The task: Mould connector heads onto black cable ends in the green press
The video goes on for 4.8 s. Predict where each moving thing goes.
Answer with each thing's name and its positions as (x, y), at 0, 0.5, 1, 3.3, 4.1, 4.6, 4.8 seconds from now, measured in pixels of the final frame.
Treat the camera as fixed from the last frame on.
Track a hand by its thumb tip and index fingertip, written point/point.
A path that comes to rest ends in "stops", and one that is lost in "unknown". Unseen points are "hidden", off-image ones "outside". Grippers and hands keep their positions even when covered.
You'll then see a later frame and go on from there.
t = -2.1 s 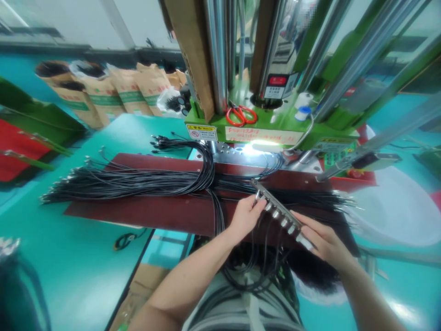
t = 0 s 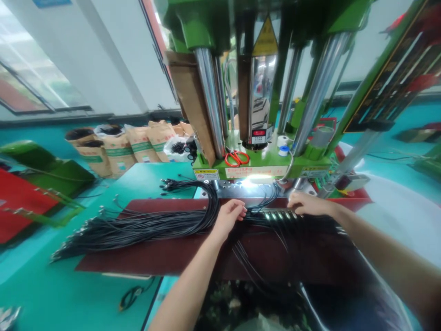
metal connector jig bar: hidden hidden hidden (253, 170) (259, 169) (263, 169) (260, 172)
bunch of black cables with moulded heads: (267, 196) (267, 196) (267, 196) (265, 190) (263, 183) (269, 191) (266, 201)
left hand: (243, 205)/(245, 206) (246, 200)/(249, 201) (248, 202)/(250, 204) (260, 177)/(260, 180) (267, 175)/(267, 173) (276, 182)/(280, 184) (278, 202)/(280, 207)
right hand: (298, 210)/(292, 213) (289, 194)/(284, 195) (288, 196)/(284, 198) (361, 239)/(357, 223) unknown

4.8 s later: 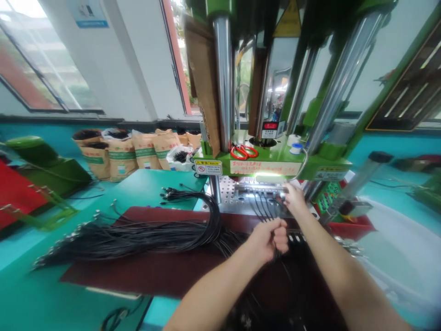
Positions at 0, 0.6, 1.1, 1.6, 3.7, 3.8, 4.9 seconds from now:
metal connector jig bar: (295, 233) (295, 233) (295, 233) (284, 228) (261, 188) (259, 187) (258, 185)
metal connector jig bar: (263, 189) (267, 211) (271, 216) (264, 215) hidden hidden hidden
bunch of black cables with connectors: (296, 276) (296, 276) (296, 276) (289, 270) (267, 219) (265, 217) (264, 216)
bunch of black cables with moulded heads: (271, 221) (161, 188) (203, 194) (207, 199) hidden hidden hidden
left hand: (282, 223)/(285, 228) (146, 180)/(154, 175) (197, 184)/(194, 194) (297, 305)/(286, 288) (258, 193)/(257, 193) (253, 192)/(252, 191) (255, 190)/(250, 186)
right hand: (284, 182)/(285, 186) (291, 204)/(290, 206) (302, 224)/(293, 219) (307, 226)/(300, 226) (267, 189)/(268, 186) (270, 190)/(273, 196) unknown

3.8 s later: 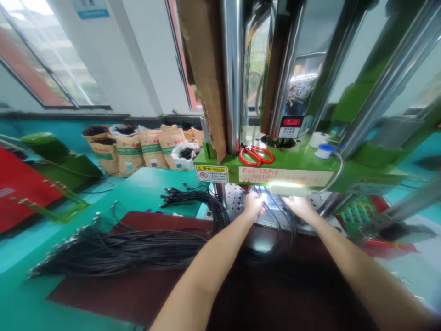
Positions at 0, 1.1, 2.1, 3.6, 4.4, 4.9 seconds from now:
left hand: (264, 198)/(263, 197) (266, 197)/(261, 192) (272, 196)/(268, 193) (270, 197)/(270, 188) (266, 195)/(263, 184) (280, 326)/(286, 300)

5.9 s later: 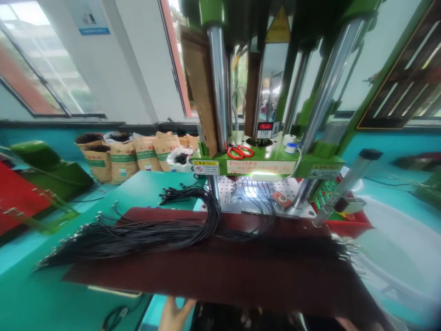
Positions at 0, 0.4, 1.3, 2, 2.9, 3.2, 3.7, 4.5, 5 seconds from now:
bunch of black cables with metal plugs: hidden hidden hidden hidden (288, 234) (294, 227) (298, 272) (324, 246) (314, 252)
left hand: (192, 293)/(184, 283) (191, 293)/(184, 285) (192, 292)/(182, 280) outside/(194, 325) (283, 235)/(286, 237) (290, 237)/(285, 237) (293, 287)/(283, 290) (333, 228)/(328, 238) (345, 247)/(346, 253)

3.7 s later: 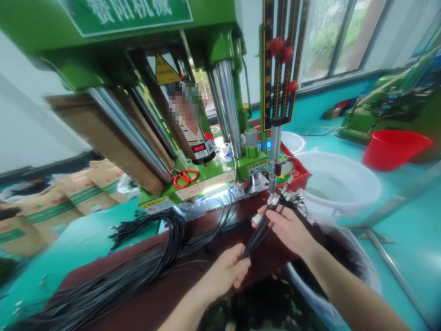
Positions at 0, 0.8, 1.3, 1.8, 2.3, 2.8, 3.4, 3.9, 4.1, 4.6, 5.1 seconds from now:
bunch of black cables with metal plugs: (252, 244) (267, 211) (262, 219) (244, 220) (244, 224) (245, 223) (247, 223) (255, 218) (253, 219) (220, 243) (216, 236)
left hand: (253, 257)/(248, 264) (270, 192)/(269, 202) (282, 203)/(285, 207) (218, 241)/(219, 242) (214, 257)/(215, 259) (215, 260)/(215, 266) (229, 250)/(230, 249) (227, 247)/(229, 249) (224, 247)/(225, 248) (210, 254)/(206, 245) (166, 268)/(153, 253)
right hand: (268, 209)/(262, 209) (287, 193)/(276, 189) (277, 193)/(269, 187) (269, 179)/(262, 179) (269, 182)/(265, 182) (271, 184)/(267, 184) (269, 184)/(265, 184) (276, 184)/(271, 184) (278, 184)/(271, 185) (206, 258)/(215, 252) (215, 239)/(218, 241)

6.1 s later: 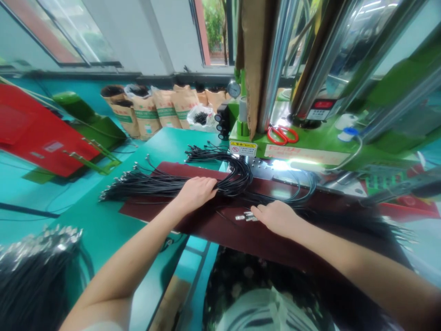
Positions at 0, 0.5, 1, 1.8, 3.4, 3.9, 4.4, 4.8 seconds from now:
metal connector jig bar: (294, 186) (294, 186) (294, 186) (294, 186) (305, 193) (350, 218) (341, 213) (342, 213)
bunch of black cables with metal plugs: (269, 215) (368, 233) (436, 280) (364, 273) (321, 262) (321, 272) (319, 271) (317, 268)
left hand: (216, 188)/(214, 186) (211, 200)/(214, 187) (360, 272)/(368, 247) (398, 271)/(381, 265) (351, 232)/(338, 235) (370, 252)/(350, 250) (360, 243)/(344, 243) (362, 242)/(347, 245)
right hand: (265, 212)/(256, 211) (386, 195)/(372, 201) (429, 261)/(393, 256) (408, 238)/(387, 219) (340, 211)/(336, 210) (378, 240)/(356, 235) (369, 242)/(350, 229) (370, 243)/(352, 230)

